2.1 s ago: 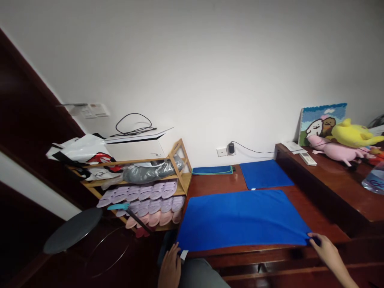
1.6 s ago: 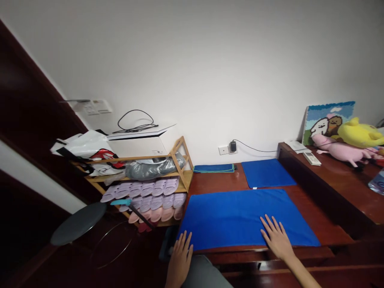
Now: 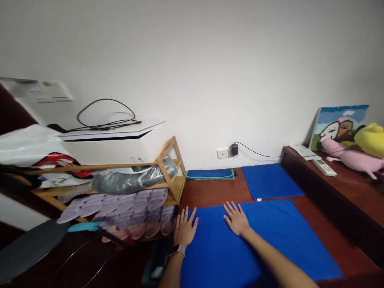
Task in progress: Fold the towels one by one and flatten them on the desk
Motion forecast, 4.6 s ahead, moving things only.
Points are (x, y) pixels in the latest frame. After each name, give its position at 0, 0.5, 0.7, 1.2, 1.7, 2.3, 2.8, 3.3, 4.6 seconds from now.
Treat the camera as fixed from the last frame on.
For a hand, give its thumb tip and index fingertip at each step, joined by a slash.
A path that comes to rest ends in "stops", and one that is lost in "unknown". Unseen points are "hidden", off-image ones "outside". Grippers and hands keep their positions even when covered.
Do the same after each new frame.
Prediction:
left hand: (196, 219)/(195, 208) (196, 217)/(195, 207) (195, 217)/(193, 208) (191, 220)/(191, 210) (191, 219)/(189, 209) (194, 224)/(193, 212) (197, 222)/(197, 211) (196, 222)/(195, 210) (198, 251)/(197, 234)
right hand: (224, 216)/(225, 205) (287, 210)/(287, 201) (286, 210)/(287, 201) (228, 217)/(227, 205) (273, 213)/(273, 202) (269, 210)/(268, 200) (211, 221)/(211, 209) (291, 214)/(292, 204) (289, 239)/(287, 224)

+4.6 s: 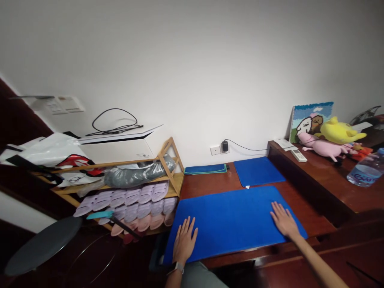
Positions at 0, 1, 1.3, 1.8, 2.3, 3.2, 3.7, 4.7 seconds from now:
left hand: (196, 228)/(195, 217) (206, 203)/(206, 196) (193, 206)/(189, 198) (194, 205)/(191, 198) (189, 209)/(189, 200) stops
right hand: (269, 213)/(269, 204) (219, 204)/(218, 195) (234, 199)/(234, 191) (271, 193)/(273, 186) (244, 196)/(242, 187) (271, 194)/(273, 187) (265, 193)/(266, 187) (270, 194)/(272, 187)

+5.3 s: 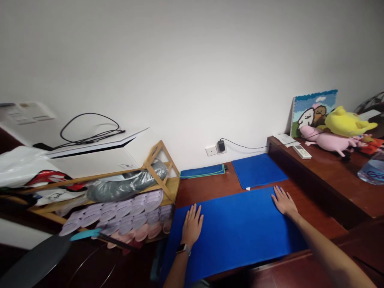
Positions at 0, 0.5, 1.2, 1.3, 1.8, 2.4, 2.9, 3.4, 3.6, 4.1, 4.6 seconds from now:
left hand: (201, 216)/(200, 206) (205, 218)/(203, 207) (204, 217)/(203, 207) (204, 217)/(203, 207) (204, 220)/(203, 209) (189, 244)/(189, 230) (190, 244)/(189, 229) (189, 244)/(189, 230) (189, 243)/(189, 229) (204, 244)/(207, 235) (311, 245)/(307, 239)
right hand: (273, 195)/(275, 187) (273, 195)/(274, 187) (234, 208)/(233, 198) (255, 201)/(255, 192) (269, 196)/(270, 188) (211, 235)/(211, 220) (287, 214)/(288, 203) (217, 243)/(216, 226) (272, 217)/(271, 205) (277, 193)/(276, 186) (280, 191)/(274, 186)

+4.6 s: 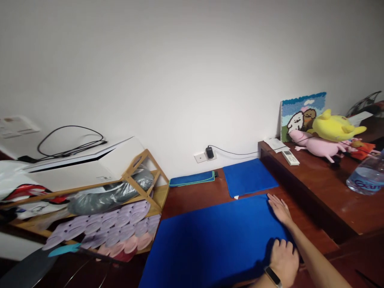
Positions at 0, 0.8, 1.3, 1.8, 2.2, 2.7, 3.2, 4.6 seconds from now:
large blue towel: (220, 243) (182, 282) (170, 277) (169, 278) outside outside outside (164, 227)
left hand: (300, 264)/(296, 256) (201, 276)/(197, 282) outside outside outside outside outside/(132, 277) (130, 221)/(140, 214)
right hand: (270, 201)/(265, 195) (208, 193)/(205, 194) (160, 233)/(157, 232) (164, 229)/(162, 230) (172, 222)/(169, 225) (205, 217)/(207, 208) (234, 217)/(231, 204) (211, 195)/(212, 192)

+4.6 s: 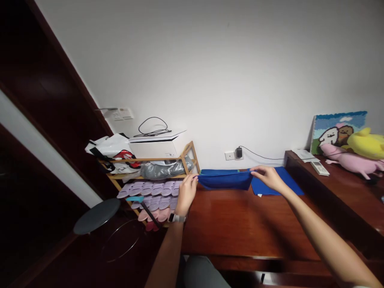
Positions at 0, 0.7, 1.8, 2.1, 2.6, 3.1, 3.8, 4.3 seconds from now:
large blue towel: (225, 181) (236, 215) (241, 220) (235, 217) (233, 217) (229, 217) (232, 219) (232, 219)
left hand: (196, 178)/(200, 176) (203, 171)/(202, 170) (208, 178)/(207, 178) (216, 186)/(217, 186) (221, 211)/(220, 203) (221, 222)/(221, 213) (226, 227)/(225, 216) (246, 208)/(247, 200)
right hand: (252, 173)/(250, 173) (261, 168)/(260, 168) (262, 173)/(259, 173) (250, 187)/(248, 185) (238, 209)/(239, 200) (243, 217)/(249, 208) unknown

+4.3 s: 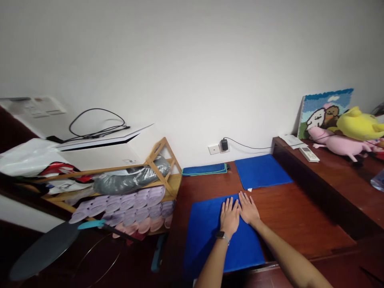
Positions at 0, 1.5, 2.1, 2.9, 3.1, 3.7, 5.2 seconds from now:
left hand: (237, 210)/(237, 200) (208, 210)/(207, 201) (198, 209)/(197, 200) (239, 221)/(237, 207) (230, 222)/(227, 209) (199, 227)/(196, 216) (210, 236)/(206, 222)
right hand: (239, 204)/(239, 194) (238, 203)/(239, 193) (238, 202)/(239, 193) (242, 218)/(242, 206) (242, 218)/(243, 206) (244, 227)/(246, 214) (245, 240)/(247, 224)

